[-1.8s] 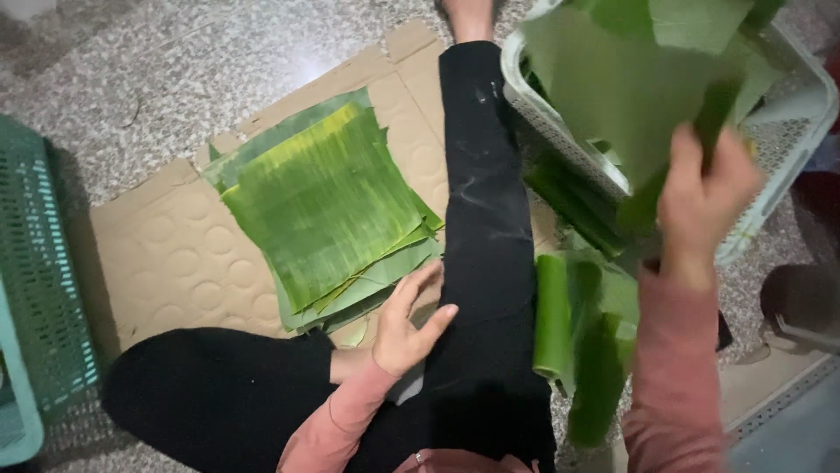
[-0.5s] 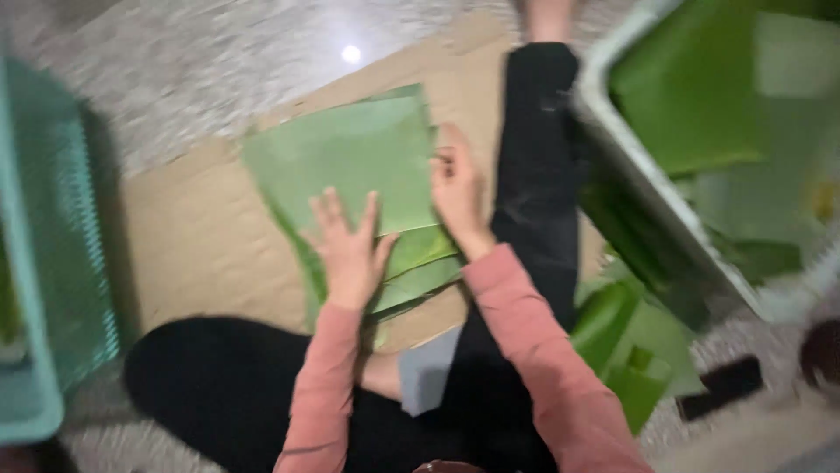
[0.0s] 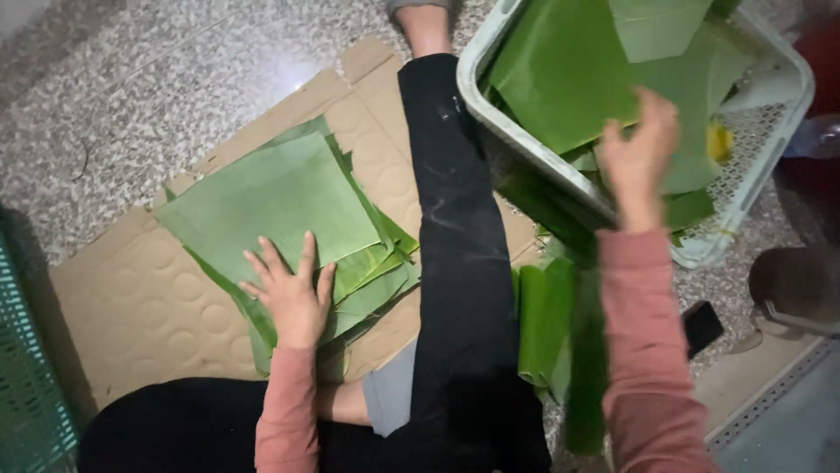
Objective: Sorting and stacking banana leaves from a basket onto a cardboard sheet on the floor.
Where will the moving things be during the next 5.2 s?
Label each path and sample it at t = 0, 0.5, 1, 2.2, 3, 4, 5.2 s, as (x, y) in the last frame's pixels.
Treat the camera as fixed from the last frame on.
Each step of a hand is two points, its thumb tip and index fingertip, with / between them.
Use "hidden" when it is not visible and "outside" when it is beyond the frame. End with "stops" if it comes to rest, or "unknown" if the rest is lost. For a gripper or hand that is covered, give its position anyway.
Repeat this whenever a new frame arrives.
broad matte green banana leaf: hidden hidden hidden hidden hidden (505, 301) (338, 254)
green banana leaf with a small blemish: (685, 112) (662, 123) (709, 113) (577, 195) (481, 308) hidden (578, 259)
left hand: (337, 267)/(310, 233) (337, 265)/(312, 233) (337, 264)/(313, 233) (335, 268)/(317, 241) (402, 311)/(390, 292) (420, 321)/(419, 311) (235, 262)/(209, 249)
right hand: (616, 128)/(634, 90) (673, 175)/(706, 166) (784, 132)/outside (605, 198)/(636, 175) (470, 327)/(471, 308) (549, 271)/(551, 263) (374, 237)/(380, 225)

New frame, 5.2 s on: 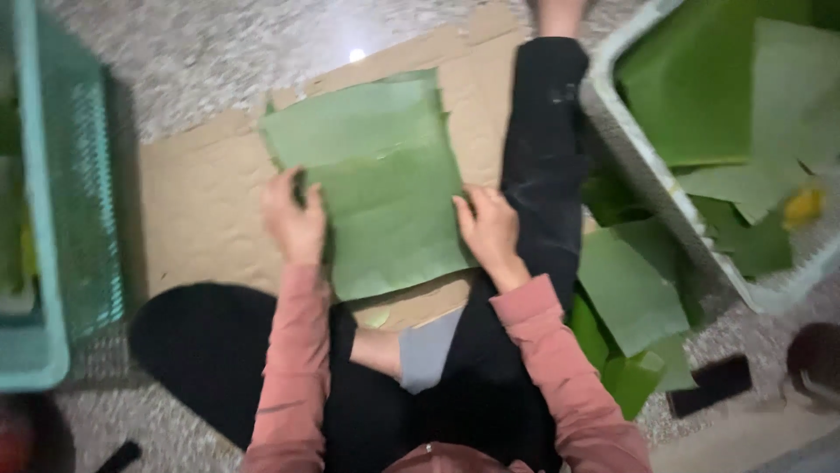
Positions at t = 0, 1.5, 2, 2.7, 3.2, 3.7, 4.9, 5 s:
broad matte green banana leaf: (391, 217) (361, 214) stops
glossy green banana leaf: hidden (516, 284) (466, 230) (566, 347) (570, 351) stops
bunch of green banana leaves: (774, 112) (774, 112) (774, 112) (774, 112) outside outside outside outside
left hand: (317, 189)/(301, 170) (365, 214)/(439, 230) (404, 223)/(409, 201) (509, 337)/(490, 349) stops
right hand: (455, 203)/(463, 193) (566, 349)/(562, 350) (551, 273)/(562, 207) (777, 223)/(814, 218) (820, 179)/outside outside (700, 155)/(764, 145) (703, 165)/(753, 159)

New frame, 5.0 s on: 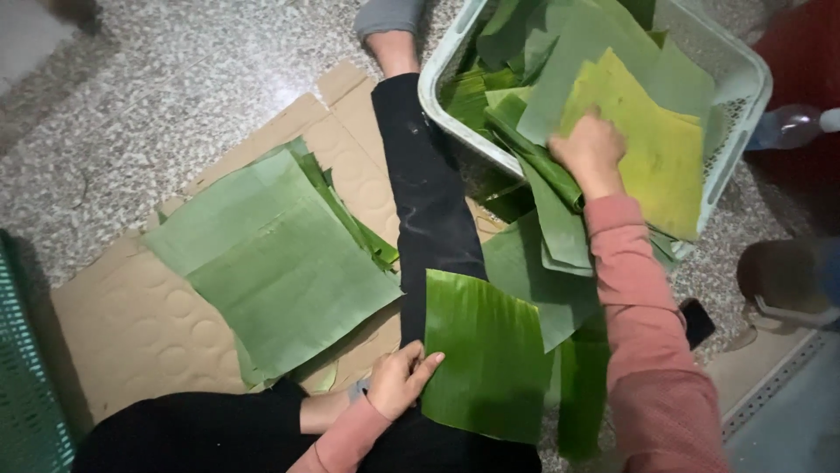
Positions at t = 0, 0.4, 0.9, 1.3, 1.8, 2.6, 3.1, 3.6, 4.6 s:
glossy green banana leaf: (486, 355) (472, 352) (426, 373) stops
yellow banana leaf with green streaks: (639, 142) (596, 100) (582, 181) (424, 384) (350, 284) (305, 250) (294, 253) stops
left hand: (435, 359)/(417, 375) (433, 358)/(415, 373) (382, 335)/(374, 325) (226, 364)/(324, 347) (268, 325)/(272, 304) (230, 310)/(215, 300) (221, 306)/(208, 300) (242, 303)/(210, 290) (364, 337)/(324, 280)
right hand: (557, 138)/(596, 120) (609, 134)/(606, 127) (621, 253)/(620, 240) (437, 333)/(430, 327) (413, 266)/(358, 279) (326, 254)/(334, 241) (331, 229)/(334, 223) (342, 229)/(344, 229) (370, 213)/(366, 201)

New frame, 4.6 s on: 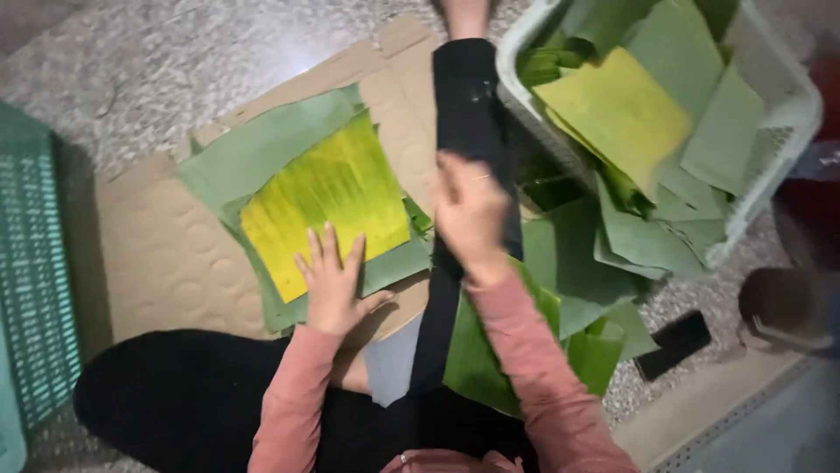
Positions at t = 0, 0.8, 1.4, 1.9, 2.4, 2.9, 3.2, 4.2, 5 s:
yellow banana leaf: (617, 116) (613, 107) (421, 165) (302, 204) (315, 181) (324, 113) stops
yellow-green banana leaf: hidden hidden (601, 118) (601, 118) (601, 118) (606, 94) (482, 205) (321, 192) (324, 188)
left hand: (393, 301)/(364, 237) (399, 293)/(365, 237) (387, 291)/(342, 228) (259, 235)/(240, 229) (330, 241)/(323, 223) (329, 245)/(317, 225) (429, 324)/(363, 247) (255, 246)/(238, 231) (348, 254)/(346, 240)
right hand: (439, 175)/(439, 160) (584, 141)/(588, 139) (495, 218)/(487, 217) (370, 201)/(375, 188) (382, 189)/(389, 176) (585, 123)/(589, 120) (486, 271)/(475, 272) (380, 199)/(385, 188) (620, 168)/(634, 130)

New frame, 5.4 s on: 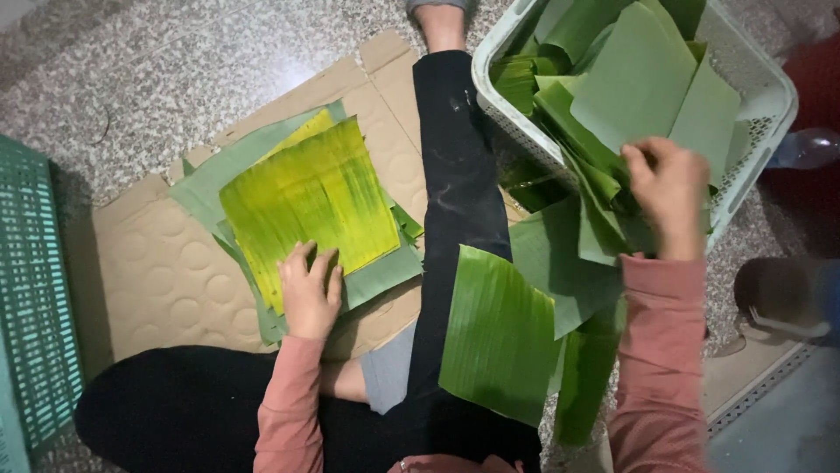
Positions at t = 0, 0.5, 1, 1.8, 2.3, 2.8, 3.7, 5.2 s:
dark green banana leaf with a brown edge: (633, 79) (637, 120) (686, 139) (712, 157) (583, 167) (569, 166) (503, 231) (303, 212)
dark green banana leaf: hidden hidden hidden hidden (670, 124) (729, 141) (630, 114) (630, 114)
left hand: (338, 272)/(332, 253) (341, 270)/(332, 249) (340, 273)/(331, 251) (338, 275)/(331, 251) (338, 274)/(330, 251) (337, 275)/(327, 251) (363, 275)/(383, 261) (265, 255)/(213, 243)
right hand: (628, 160)/(632, 150) (680, 180)/(681, 167) (764, 173)/(822, 174) (803, 202)/(811, 197) (663, 200)/(675, 195) (839, 206)/(809, 185) (486, 305)/(468, 287) (347, 197)/(363, 162)

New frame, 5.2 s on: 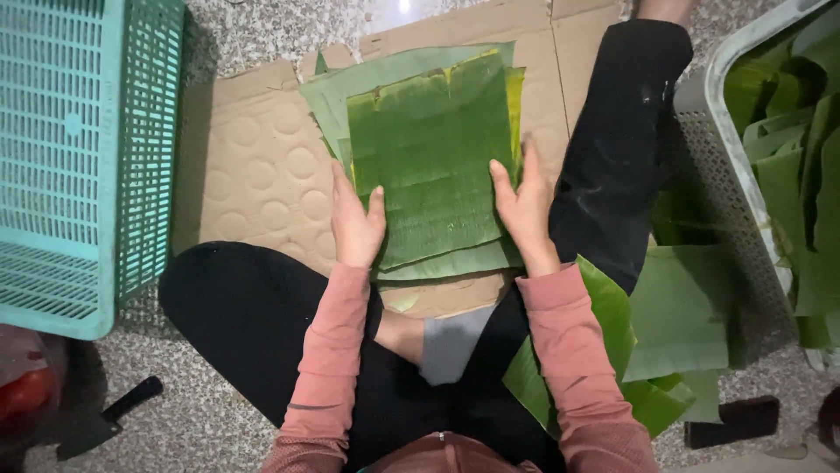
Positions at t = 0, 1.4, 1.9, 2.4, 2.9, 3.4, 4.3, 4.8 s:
glossy green banana leaf: (597, 322) (597, 322) (597, 322) (597, 322) (597, 322) (597, 322) (748, 334) (651, 274)
green banana leaf with a small blemish: (676, 309) (678, 297) (763, 351) (434, 151) (423, 131) (417, 124) (417, 124) (426, 125)
dark green banana leaf with a brown edge: (430, 160) (455, 246) stops
left hand: (381, 192)/(336, 161) (412, 210)/(408, 186) (546, 335)/(551, 289) (392, 215)/(382, 213) (365, 187)/(369, 191) (321, 175)/(322, 179) (347, 181)/(327, 173) (373, 180)/(363, 187)
right hand: (492, 166)/(527, 133) (728, 319)/(751, 317) (806, 427)/(806, 427) (673, 394)/(718, 376) (612, 360)/(633, 337) (768, 392)/(787, 375) (804, 449)/(794, 470) (717, 340)/(673, 336)

